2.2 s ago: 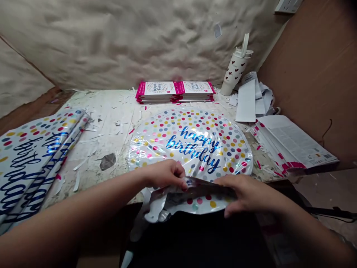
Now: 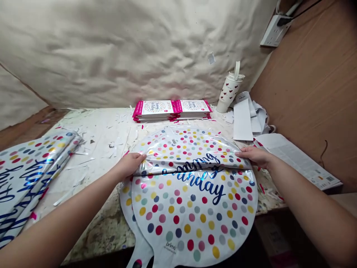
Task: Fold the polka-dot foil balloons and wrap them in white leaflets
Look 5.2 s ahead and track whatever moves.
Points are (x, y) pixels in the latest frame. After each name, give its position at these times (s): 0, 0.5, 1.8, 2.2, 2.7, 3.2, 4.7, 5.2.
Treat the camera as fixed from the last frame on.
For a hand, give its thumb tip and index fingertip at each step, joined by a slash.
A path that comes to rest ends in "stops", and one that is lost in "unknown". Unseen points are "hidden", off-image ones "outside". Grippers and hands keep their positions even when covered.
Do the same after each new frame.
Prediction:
polka-dot happy birthday foil balloon: (191, 153) (185, 153) (165, 159) (157, 158) (160, 153) (245, 117) (176, 162) (159, 167)
left hand: (148, 155)/(143, 166) (163, 187)/(165, 170) unknown
right hand: (232, 153)/(237, 156) (222, 149)/(230, 144) (144, 186)/(147, 165) (155, 181)/(145, 171) (168, 169)/(165, 160) (258, 125)/(255, 116) (215, 155)/(214, 155) (182, 163)/(180, 151)

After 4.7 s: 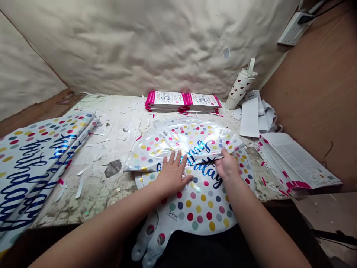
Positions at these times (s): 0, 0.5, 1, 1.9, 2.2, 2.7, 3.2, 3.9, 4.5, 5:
polka-dot happy birthday foil balloon: (185, 149) (170, 150) (154, 154) (174, 158) (176, 157) (188, 185) (184, 168) (175, 172) (191, 176) (195, 190)
left hand: (195, 176)/(189, 156) (204, 184)/(202, 164) (179, 186)/(182, 173) (154, 185)/(157, 183) (175, 185)/(174, 191) (202, 170)/(209, 159) (161, 166)/(167, 153) (191, 199)/(191, 176) (183, 188)/(190, 171) (185, 194)/(195, 182)
right hand: (223, 145)/(221, 146) (194, 147)/(191, 137) (148, 170)/(144, 161) (207, 155)/(203, 152) (195, 176)/(189, 157) (213, 191)/(203, 188) (206, 155)/(211, 165) (194, 171)/(195, 154) (218, 200)/(208, 186) (177, 152)/(172, 152)

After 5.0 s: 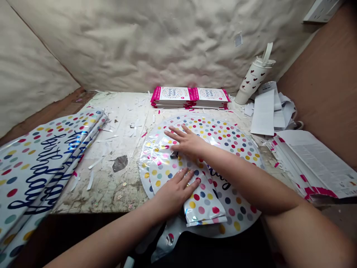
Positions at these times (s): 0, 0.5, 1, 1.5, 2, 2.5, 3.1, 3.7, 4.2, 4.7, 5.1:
polka-dot happy birthday foil balloon: (198, 190) (199, 192) (200, 193) (202, 194) (201, 193) (202, 190) (203, 193) (203, 194) (203, 192) (202, 190) (201, 183)
left hand: (188, 193)/(199, 181) (189, 194)/(199, 182) (189, 193)/(198, 180) (189, 192)/(198, 179) (189, 192)/(198, 180) (188, 191)/(198, 179) (189, 191)/(198, 179) (191, 194)/(199, 179) (192, 199)/(202, 179) (190, 195)/(199, 171) (188, 193)/(200, 180)
right hand: (181, 150)/(175, 149) (182, 148)/(184, 150) (191, 154)/(186, 156) (181, 158)/(186, 162) (184, 162)/(176, 155) (211, 161)/(200, 150) (189, 152)/(185, 152) (181, 157)/(186, 159) (182, 155)/(192, 154) (198, 153)/(191, 148) (215, 194)/(201, 184)

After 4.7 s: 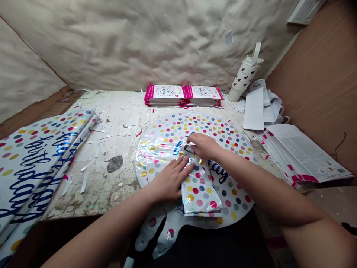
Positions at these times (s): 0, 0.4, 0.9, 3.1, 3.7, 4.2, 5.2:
polka-dot happy birthday foil balloon: (199, 185) (198, 178) (197, 157) (194, 168) (248, 147) (223, 153) (218, 165)
white printed leaflet sleeve: (307, 153) (307, 153) (307, 153) (307, 153) (216, 166) (175, 176) (181, 190)
left hand: (188, 191)/(195, 167) (186, 189)/(197, 175) (190, 154)/(185, 162) (184, 180)/(188, 178) (246, 211)/(241, 181) (204, 202)/(215, 191) (207, 174)/(205, 173)
right hand: (195, 149)/(187, 145) (212, 187)/(198, 179) (207, 147)/(204, 155) (219, 183)/(217, 126) (253, 148)/(252, 143) (227, 150)/(226, 148) (216, 152)/(220, 158)

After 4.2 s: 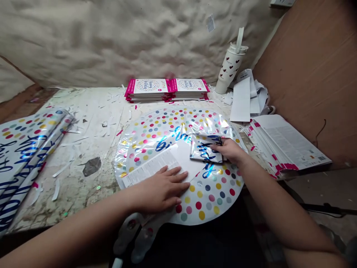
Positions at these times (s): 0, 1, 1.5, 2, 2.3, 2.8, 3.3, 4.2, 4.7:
polka-dot happy birthday foil balloon: (206, 148) (200, 161) (197, 163) (184, 131) (183, 136) hidden hidden hidden hidden
white printed leaflet sleeve: (156, 175) (163, 188) (170, 185) (194, 131) (189, 131) (195, 182) (189, 184) (174, 158) (170, 160)
left hand: (184, 201)/(196, 188) (188, 171)/(187, 170) (186, 164)/(187, 164) (169, 154)/(162, 119) (177, 156)/(167, 127) (169, 155)/(168, 162) (176, 169)/(175, 179) (161, 164)/(165, 172) (158, 189)/(170, 183)
right hand: (210, 145)/(210, 143) (197, 148)/(202, 153) (193, 157)/(194, 155) (200, 147)/(198, 133) (189, 155)/(189, 131) (203, 126)/(198, 138) (179, 160)/(177, 163) (211, 196)/(208, 167) (193, 176)/(184, 172)

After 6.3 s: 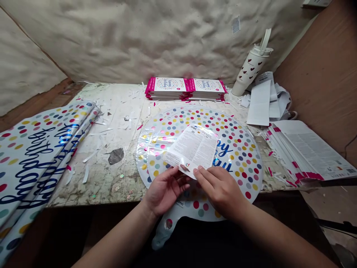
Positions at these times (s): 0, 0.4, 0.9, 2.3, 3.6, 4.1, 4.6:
white printed leaflet sleeve: (192, 150) (197, 152) (210, 156) (168, 80) stops
polka-dot happy birthday foil balloon: (205, 156) (205, 156) (205, 156) (205, 156) (205, 154) (203, 153) (208, 127)
left hand: (180, 167)/(184, 167) (185, 167)/(186, 175) (202, 166)/(199, 161) (176, 92)/(175, 86) (166, 179)/(175, 174) (160, 181)/(175, 178) (162, 141)/(162, 148)
right hand: (204, 181)/(194, 172) (194, 170)/(191, 173) (223, 185)/(219, 166) (253, 177)/(248, 167) (201, 177)/(202, 183) (248, 192)/(234, 172) (250, 150)/(246, 154)

